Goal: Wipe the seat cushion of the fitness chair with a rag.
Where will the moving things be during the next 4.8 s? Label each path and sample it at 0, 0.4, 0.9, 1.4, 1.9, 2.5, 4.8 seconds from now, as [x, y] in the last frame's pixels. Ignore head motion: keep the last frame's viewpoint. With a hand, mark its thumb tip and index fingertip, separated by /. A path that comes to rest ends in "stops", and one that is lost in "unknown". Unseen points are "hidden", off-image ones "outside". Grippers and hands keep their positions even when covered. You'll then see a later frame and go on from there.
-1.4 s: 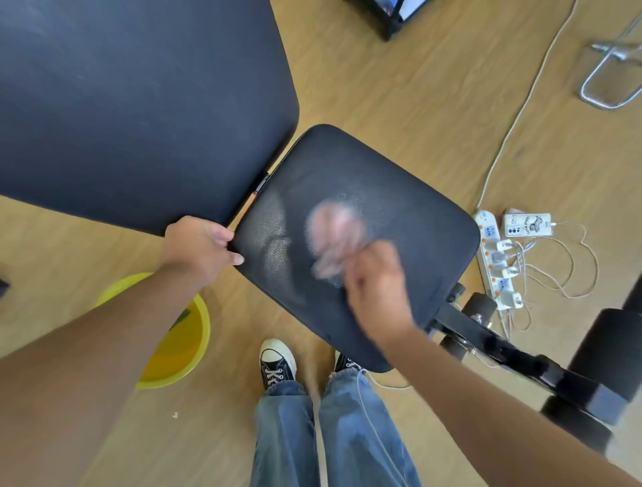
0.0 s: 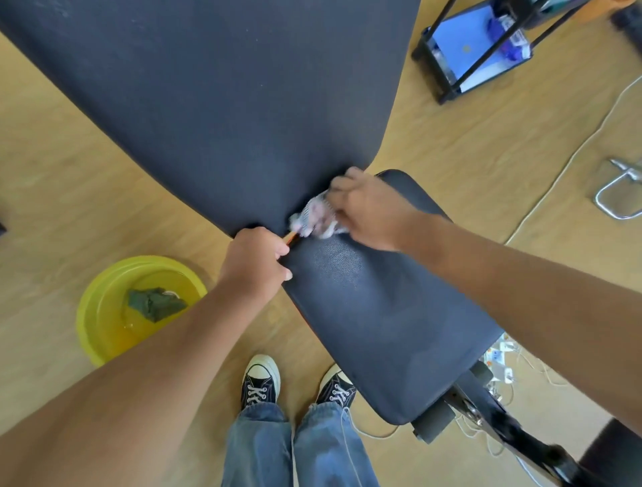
pink rag: [317, 217] [333, 198] [439, 204] [462, 236] [487, 260] [508, 285] hidden
right hand: [338, 217]/[340, 215] [354, 195]/[358, 194] [438, 215]/[461, 232] [457, 240]/[498, 247] [478, 262]/[500, 280] [503, 283]/[505, 303] unknown

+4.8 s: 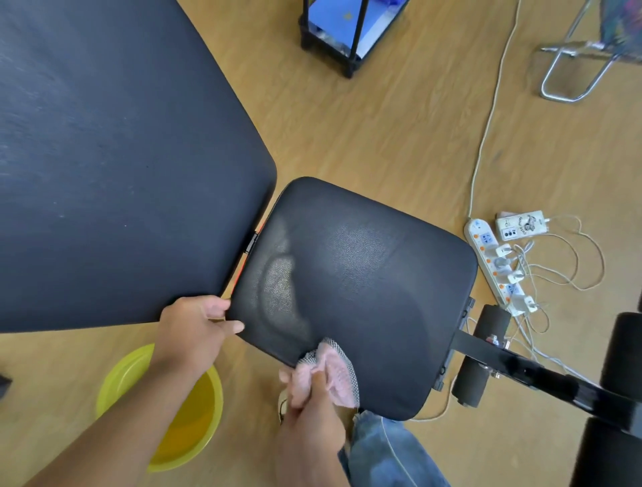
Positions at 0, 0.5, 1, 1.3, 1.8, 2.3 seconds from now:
pink rag: hidden hidden [301, 365] [404, 412] [463, 308] [447, 348]

